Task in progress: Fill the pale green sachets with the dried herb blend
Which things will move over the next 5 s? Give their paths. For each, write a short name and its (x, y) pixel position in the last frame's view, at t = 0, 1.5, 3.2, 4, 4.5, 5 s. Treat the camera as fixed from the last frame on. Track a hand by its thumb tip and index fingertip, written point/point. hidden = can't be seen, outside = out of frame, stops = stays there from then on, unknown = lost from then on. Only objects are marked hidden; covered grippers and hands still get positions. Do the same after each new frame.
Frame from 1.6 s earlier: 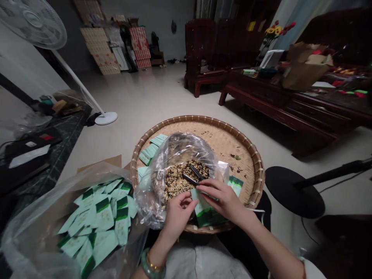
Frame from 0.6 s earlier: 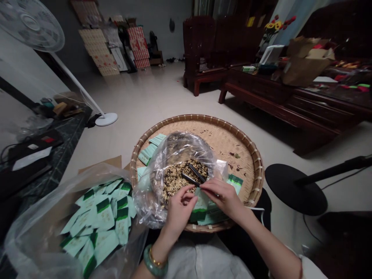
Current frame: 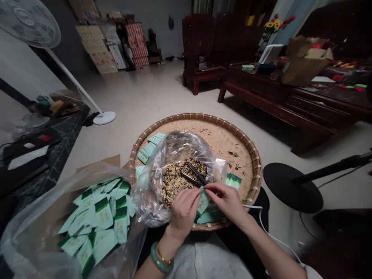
pale green sachet: (202, 201) (180, 192) (156, 194) (160, 193) (172, 190) (171, 191)
left hand: (199, 197)/(205, 192) (170, 193)/(174, 188) (161, 200)/(154, 189) (162, 198)/(158, 185) (172, 193)/(170, 180) (173, 193)/(170, 180)
right hand: (207, 191)/(204, 190) (180, 199)/(178, 200) (180, 188)/(163, 180) (179, 186)/(173, 184) (183, 182)/(174, 183) (175, 185)/(166, 179)

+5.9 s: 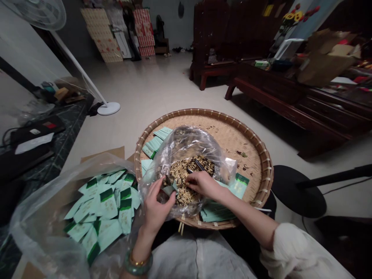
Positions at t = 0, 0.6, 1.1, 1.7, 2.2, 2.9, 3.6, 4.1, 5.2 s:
pale green sachet: (169, 190) (169, 189) (176, 190) (179, 188) (179, 191) (181, 191) (182, 184) (179, 189) (179, 188)
left hand: (171, 190)/(166, 177) (171, 190)/(166, 178) (177, 190)/(174, 175) (178, 191)/(176, 175) (181, 193)/(177, 177) (183, 192)/(180, 173) (179, 195)/(179, 189) (174, 196)/(174, 193) (176, 195)/(175, 192)
right hand: (190, 186)/(185, 185) (182, 189)/(177, 185) (192, 179)/(192, 174) (184, 182)/(179, 178) (185, 197)/(179, 179) (188, 192)/(185, 190) (196, 172)/(194, 172) (193, 187)/(190, 189) (190, 184)/(186, 177)

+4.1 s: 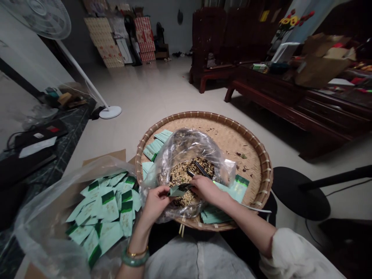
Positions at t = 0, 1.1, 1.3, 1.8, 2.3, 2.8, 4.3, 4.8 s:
pale green sachet: (179, 191) (179, 190) (181, 188) (186, 184) (185, 195) (176, 187) (184, 192) (183, 191)
left hand: (175, 197)/(174, 194) (176, 196)/(175, 194) (179, 199)/(178, 195) (185, 199)/(181, 194) (188, 200)/(187, 190) (180, 188)/(180, 186) (183, 186)/(187, 189) (182, 185)/(186, 189)
right hand: (194, 188)/(191, 191) (190, 185)/(186, 178) (189, 183)/(189, 185) (191, 171)/(193, 176) (181, 175)/(191, 183) (208, 184)/(211, 189) (198, 180)/(192, 174) (198, 182)/(193, 175)

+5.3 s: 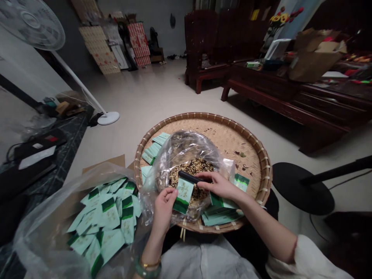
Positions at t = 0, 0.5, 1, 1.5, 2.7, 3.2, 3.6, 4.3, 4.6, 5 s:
pale green sachet: (183, 195) (186, 198) (176, 191) (106, 204) hidden hidden hidden hidden hidden hidden
black handheld heat sealer with white cord: (193, 179) (193, 180) (200, 174) (202, 178) (201, 174) stops
left hand: (180, 191)/(177, 193) (183, 194)/(179, 195) (166, 190)/(165, 190) (138, 192)/(138, 186) (178, 191)/(174, 187) (180, 193)/(176, 188) (179, 192)/(175, 187) (176, 192)/(176, 191) (175, 192)/(178, 195) (176, 195)/(166, 181)
right hand: (197, 184)/(192, 178) (198, 185)/(194, 180) (205, 180)/(201, 174) (208, 181)/(212, 173) (199, 181)/(194, 170) (199, 182)/(194, 172) (198, 181)/(194, 171) (195, 182)/(197, 188) (190, 191)/(186, 189) (193, 187)/(195, 196)

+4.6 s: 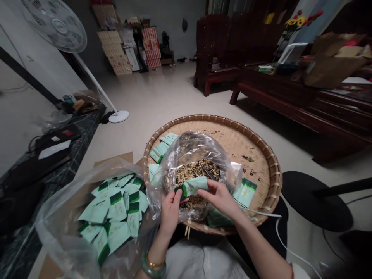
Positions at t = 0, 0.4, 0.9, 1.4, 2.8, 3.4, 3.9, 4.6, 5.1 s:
pale green sachet: (192, 187) (192, 189) (193, 194) (183, 186) (166, 172) (171, 180) (170, 184) (171, 193) (185, 190)
black handheld heat sealer with white cord: (209, 174) (209, 174) (209, 174) (207, 178) hidden (221, 184) (221, 184) (221, 184) hidden
left hand: (183, 190)/(184, 193) (182, 192)/(174, 178) (191, 199)/(191, 186) (186, 192)/(181, 181) (172, 177)/(166, 171) (177, 186)/(172, 177) (177, 192)/(169, 181) (178, 199)/(170, 185) (186, 197)/(181, 183)
right hand: (197, 190)/(193, 188) (200, 186)/(201, 195) (207, 182)/(202, 191) (216, 189)/(211, 169) (181, 173)/(178, 153) (192, 172)/(186, 164) (198, 199)/(190, 189) (192, 207)/(183, 188) (199, 188)/(197, 184)

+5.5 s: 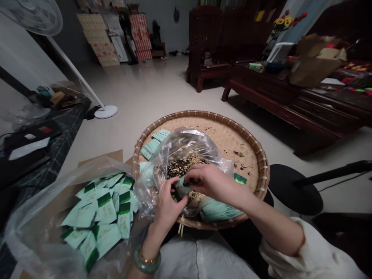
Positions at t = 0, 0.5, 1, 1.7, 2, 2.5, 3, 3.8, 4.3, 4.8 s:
pale green sachet: (182, 188) (173, 188) (175, 189) (178, 189) (180, 190) (181, 192) (184, 186) (186, 195) (180, 190) (179, 190)
left hand: (183, 193)/(180, 180) (177, 193)/(170, 180) (178, 195)/(172, 181) (180, 194)/(176, 180) (181, 195)/(176, 181) (184, 196)/(181, 183) (183, 195)/(180, 183) (191, 192)/(190, 187) (188, 190)/(185, 184) (186, 189)/(183, 184)
right hand: (190, 185)/(184, 185) (197, 183)/(192, 181) (193, 186)/(189, 186) (188, 187)/(181, 186) (188, 186)/(182, 181) (187, 184)/(182, 185) (194, 183)/(192, 183) (193, 183)/(192, 175) (208, 187)/(202, 167) (211, 182)/(209, 166)

